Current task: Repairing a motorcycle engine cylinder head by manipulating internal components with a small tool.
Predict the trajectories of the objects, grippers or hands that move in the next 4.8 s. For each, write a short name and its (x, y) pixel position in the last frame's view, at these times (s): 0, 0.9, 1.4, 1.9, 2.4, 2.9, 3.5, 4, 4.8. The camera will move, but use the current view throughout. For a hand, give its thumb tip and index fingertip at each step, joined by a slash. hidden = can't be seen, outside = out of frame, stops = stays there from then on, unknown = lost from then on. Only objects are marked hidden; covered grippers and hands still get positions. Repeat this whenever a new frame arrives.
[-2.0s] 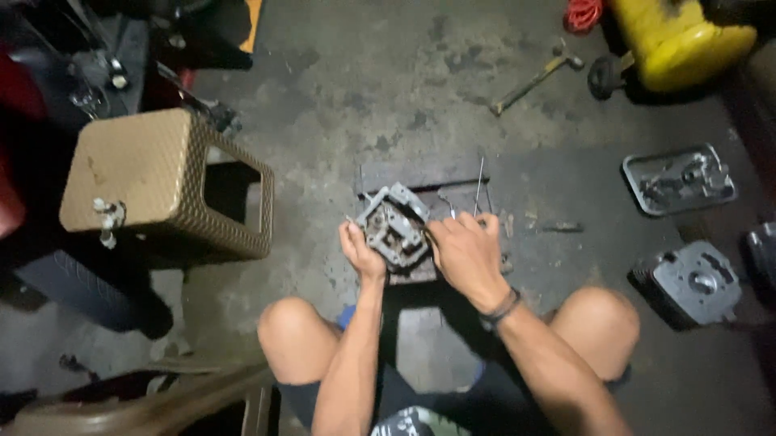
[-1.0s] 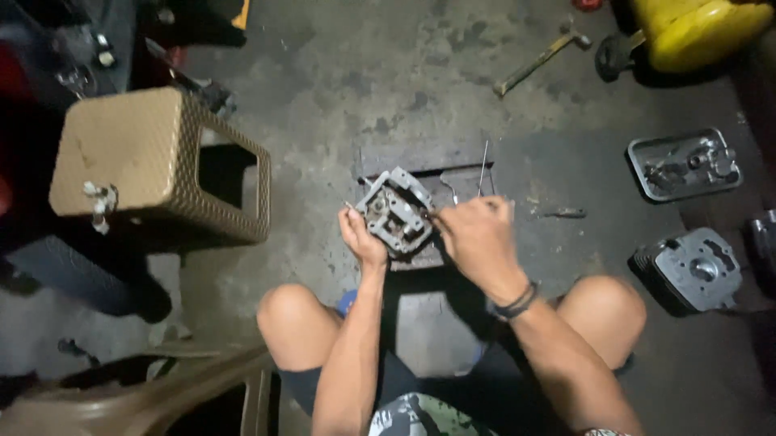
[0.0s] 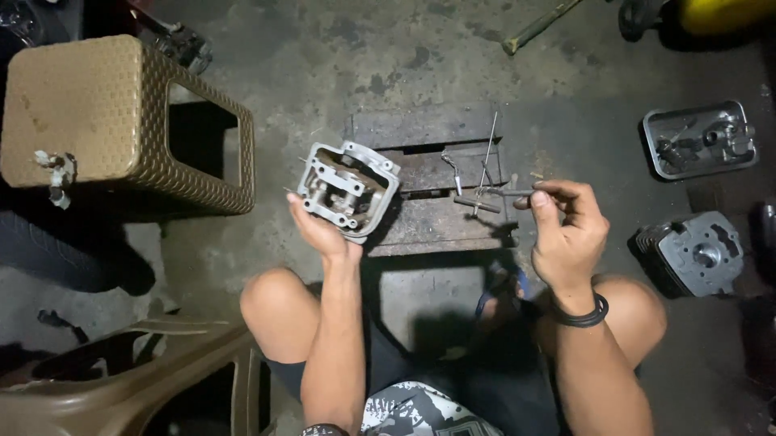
gray cylinder head with studs: (346, 191) (387, 181) (304, 162) (381, 192) (416, 198) (417, 203) (425, 203) (431, 204) (390, 181)
slim metal hand tool: (512, 193) (525, 194) (538, 180) (484, 167) (467, 160) (473, 158) (477, 155) (489, 146) (467, 197)
left hand: (290, 193)/(309, 181) (418, 205)/(415, 206) (265, 154)/(247, 161) (322, 173)/(338, 186) (355, 176)/(371, 191) (360, 189)/(371, 194) (390, 196)/(387, 175) (413, 208)/(406, 173) (368, 174)/(360, 155)
right hand: (542, 190)/(540, 188) (551, 194)/(550, 193) (564, 190)/(565, 189) (500, 187)/(502, 181) (487, 172)/(487, 166) (493, 174)/(493, 166) (499, 172)/(499, 165) (513, 167)/(514, 159) (483, 196)/(485, 188)

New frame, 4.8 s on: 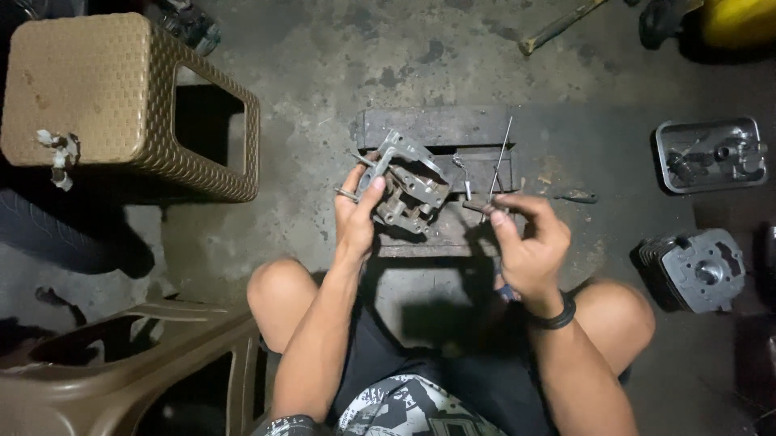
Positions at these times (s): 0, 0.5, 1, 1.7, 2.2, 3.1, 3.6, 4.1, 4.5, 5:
gray cylinder head with studs: (404, 184) (422, 185) (422, 188) (419, 182) stops
slim metal hand tool: (483, 208) (440, 222) (429, 220) (420, 213) (414, 216) stops
left hand: (381, 177)/(374, 155) (389, 185)/(388, 159) (401, 192)/(399, 166) (391, 181)/(389, 159) stops
right hand: (500, 208)/(502, 200) (450, 230)/(447, 223) (440, 229)/(435, 219) (436, 229)/(427, 217) (431, 232)/(419, 224) (426, 223)/(432, 217) (422, 226)/(421, 218) (423, 226)/(423, 217) (423, 224)/(419, 215) (426, 230)/(425, 221)

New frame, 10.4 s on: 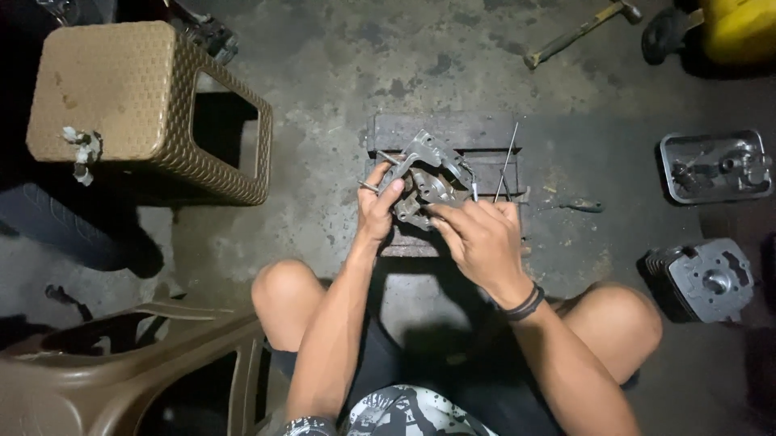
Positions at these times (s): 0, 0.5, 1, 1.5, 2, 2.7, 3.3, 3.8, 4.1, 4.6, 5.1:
gray cylinder head with studs: (424, 180) (425, 182) (426, 183) (426, 183) (423, 176) (413, 171) (415, 185) (420, 188) (414, 191) (430, 200) (430, 196)
slim metal hand tool: (426, 211) (428, 213) (427, 215) (460, 217) (487, 206) (485, 187) (473, 196) (458, 208) (456, 213) stops
left hand: (403, 181)/(401, 159) (405, 182)/(402, 159) (407, 182)/(405, 159) (405, 182)/(401, 161) (394, 172)/(390, 157) (380, 156)/(383, 150) (368, 161)/(402, 161) (378, 177)/(383, 167) (380, 181)/(385, 170) (400, 182)/(403, 177) (407, 178)/(406, 173)
right hand: (435, 221)/(431, 212) (438, 223)/(436, 213) (436, 221)/(434, 215) (470, 225)/(465, 217) (497, 210)/(495, 199) (499, 198)/(502, 189) (494, 208)/(494, 198) (471, 218)/(468, 212) (464, 221)/(462, 215) (456, 232)/(460, 222) (457, 226)/(461, 222)

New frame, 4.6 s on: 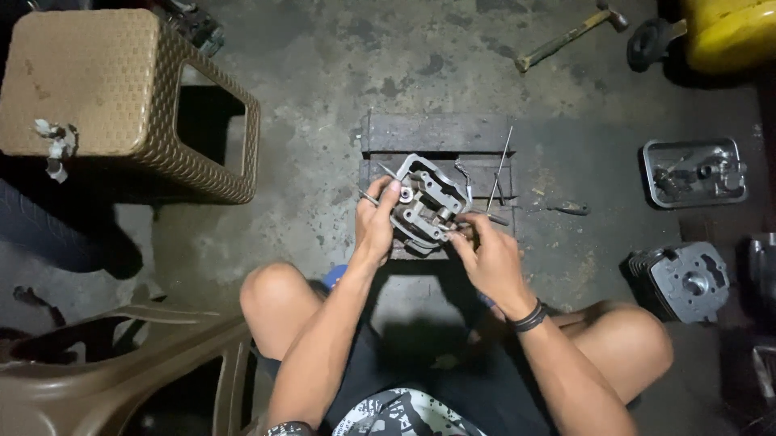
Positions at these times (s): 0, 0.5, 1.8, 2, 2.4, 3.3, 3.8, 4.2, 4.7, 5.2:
gray cylinder head with studs: (427, 205) (427, 200) (424, 172) (423, 175) (424, 186) (431, 189) stops
slim metal hand tool: (453, 228) (454, 223) (455, 202) (456, 211) (448, 223) (459, 235) (456, 231) stops
left hand: (398, 186)/(399, 181) (405, 183)/(403, 177) (424, 159)/(392, 141) (424, 169)/(387, 150) (419, 189)/(385, 164) (428, 197)/(390, 167) (426, 194)/(389, 164) (431, 197)/(392, 165) stops
right hand: (452, 238)/(457, 227) (454, 231)/(458, 227) (459, 212)/(458, 199) (459, 221)/(459, 207) (452, 233)/(456, 227) (458, 238)/(460, 243) (455, 231)/(458, 239) (452, 223)/(453, 235) (454, 230)/(456, 244) (455, 228)/(457, 240)

